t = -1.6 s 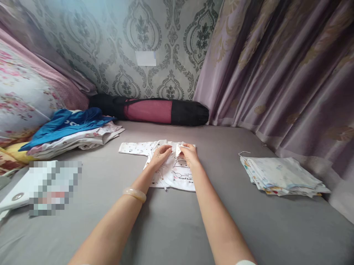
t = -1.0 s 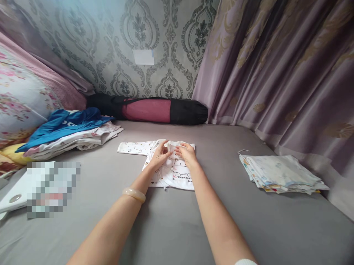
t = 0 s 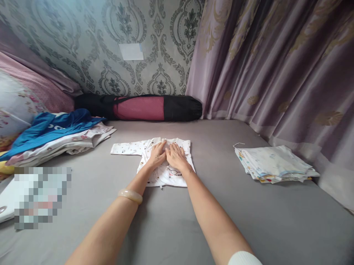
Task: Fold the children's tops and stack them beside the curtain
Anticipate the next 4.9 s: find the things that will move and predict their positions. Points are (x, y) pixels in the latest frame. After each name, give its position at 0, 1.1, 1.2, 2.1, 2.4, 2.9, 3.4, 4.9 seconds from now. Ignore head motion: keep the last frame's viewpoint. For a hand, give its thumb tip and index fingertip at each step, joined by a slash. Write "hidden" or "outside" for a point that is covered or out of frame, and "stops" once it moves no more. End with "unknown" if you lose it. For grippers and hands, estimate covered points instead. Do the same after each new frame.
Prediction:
left hand: (165, 151)/(167, 141) (169, 150)/(167, 142) (169, 150)/(168, 143) (169, 151)/(169, 145) (168, 154)/(164, 146) (158, 156)/(161, 152) (134, 149)/(136, 145) (118, 148)/(116, 148)
right hand: (167, 149)/(170, 144) (181, 147)/(187, 141) (181, 147)/(187, 142) (172, 147)/(178, 141) (171, 146)/(176, 140) (160, 147)/(163, 141) (153, 147)/(155, 140) (151, 147)/(155, 140)

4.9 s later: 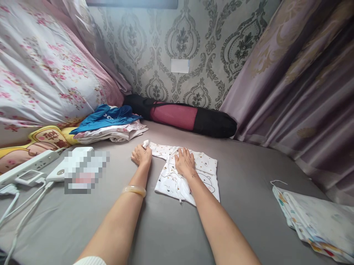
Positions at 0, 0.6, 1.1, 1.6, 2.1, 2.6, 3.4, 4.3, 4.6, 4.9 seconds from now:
left hand: (147, 147)/(146, 147) (146, 144)/(143, 141) (145, 143)/(144, 142) (144, 144)/(143, 143) (145, 144)/(144, 144) (158, 138)/(158, 139) (185, 153)/(188, 154) (192, 158)/(193, 160) (191, 153)/(192, 156) (174, 150)/(179, 146)
right hand: (176, 155)/(180, 149) (176, 155)/(180, 149) (168, 155)/(172, 149) (166, 153)/(172, 147) (185, 163)/(188, 156) (190, 171)/(193, 162) (192, 173)/(192, 173) (193, 172)/(192, 173) (194, 173)/(192, 172) (196, 165)/(192, 165)

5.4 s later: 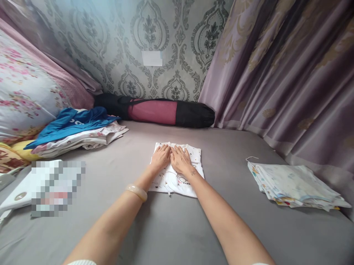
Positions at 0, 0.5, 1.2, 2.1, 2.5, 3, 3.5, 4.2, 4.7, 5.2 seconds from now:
white patterned baby top: (175, 168) (175, 168) (175, 168) (175, 168) (175, 168) (175, 168) (176, 168) (176, 167) (176, 177) (175, 179)
left hand: (170, 152)/(172, 149) (172, 151)/(170, 144) (172, 151)/(171, 145) (162, 160)/(159, 149) (152, 171)/(153, 162) (149, 179)/(144, 184) (149, 180)/(148, 176) (147, 181)/(150, 179) (144, 197)/(147, 195) (145, 186)/(147, 185)
right hand: (172, 154)/(172, 147) (174, 150)/(174, 146) (175, 150)/(174, 145) (180, 165)/(181, 155) (189, 177)/(187, 165) (205, 184)/(203, 177) (200, 196)/(195, 184) (204, 191)/(199, 187) (210, 201)/(207, 205) (207, 191)/(200, 186)

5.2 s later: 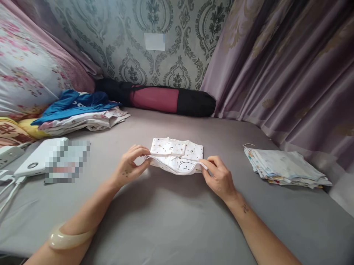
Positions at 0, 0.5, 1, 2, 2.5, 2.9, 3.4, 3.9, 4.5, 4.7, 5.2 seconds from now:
left hand: (150, 159)/(151, 158) (152, 149)/(152, 147) (156, 154)/(158, 147) (159, 149)/(164, 143) (161, 147)/(163, 138) (160, 152)/(163, 146) (173, 141)/(173, 139) (177, 149)/(177, 143) (174, 146)/(172, 140) (174, 148)/(171, 141) (172, 146)/(169, 139)
right hand: (206, 166)/(200, 162) (203, 156)/(200, 152) (197, 172)/(195, 154) (199, 159)/(193, 147) (199, 157)/(199, 143) (198, 160)/(196, 151) (187, 146)/(185, 144) (180, 150)/(179, 142) (182, 150)/(183, 141) (182, 150)/(182, 142) (184, 149)/(188, 141)

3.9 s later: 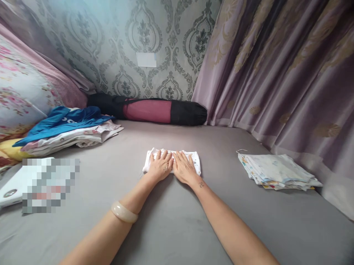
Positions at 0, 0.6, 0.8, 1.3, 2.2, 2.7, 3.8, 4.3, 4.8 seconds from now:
left hand: (171, 160)/(172, 154) (169, 158)/(166, 151) (168, 159)/(165, 152) (167, 158)/(163, 150) (161, 158)/(156, 151) (155, 156)/(152, 150) (163, 159)/(160, 152) (161, 157)/(161, 156) (150, 150)/(154, 150)
right hand: (175, 162)/(173, 153) (177, 161)/(177, 152) (177, 161)/(177, 153) (179, 160)/(183, 151) (185, 160)/(191, 153) (190, 159)/(196, 152) unknown

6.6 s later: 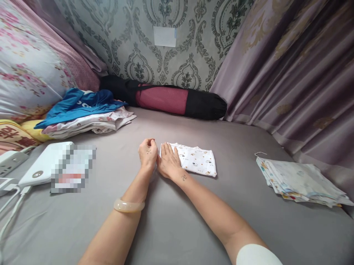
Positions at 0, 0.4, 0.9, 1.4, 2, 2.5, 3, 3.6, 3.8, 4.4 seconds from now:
white patterned baby top: (188, 159) (188, 159) (188, 159) (188, 159) (188, 159) (188, 159) (187, 159) (189, 158) (193, 161) (197, 140)
left hand: (152, 141)/(155, 140) (160, 141)/(161, 139) (172, 155)/(177, 151) (182, 157)/(181, 149) (181, 157)/(180, 149) (170, 147)/(172, 148) (168, 147)/(170, 146) (173, 143)/(174, 140) (171, 146)/(169, 147) (173, 128)/(173, 127)
right hand: (157, 154)/(162, 145) (163, 152)/(165, 143) (176, 156)/(177, 147) (187, 158)/(190, 149) (190, 156)/(195, 149) (208, 154)/(203, 154) (205, 152)/(202, 151) (208, 152)/(204, 147) (215, 156)/(209, 152) (222, 140)/(217, 138)

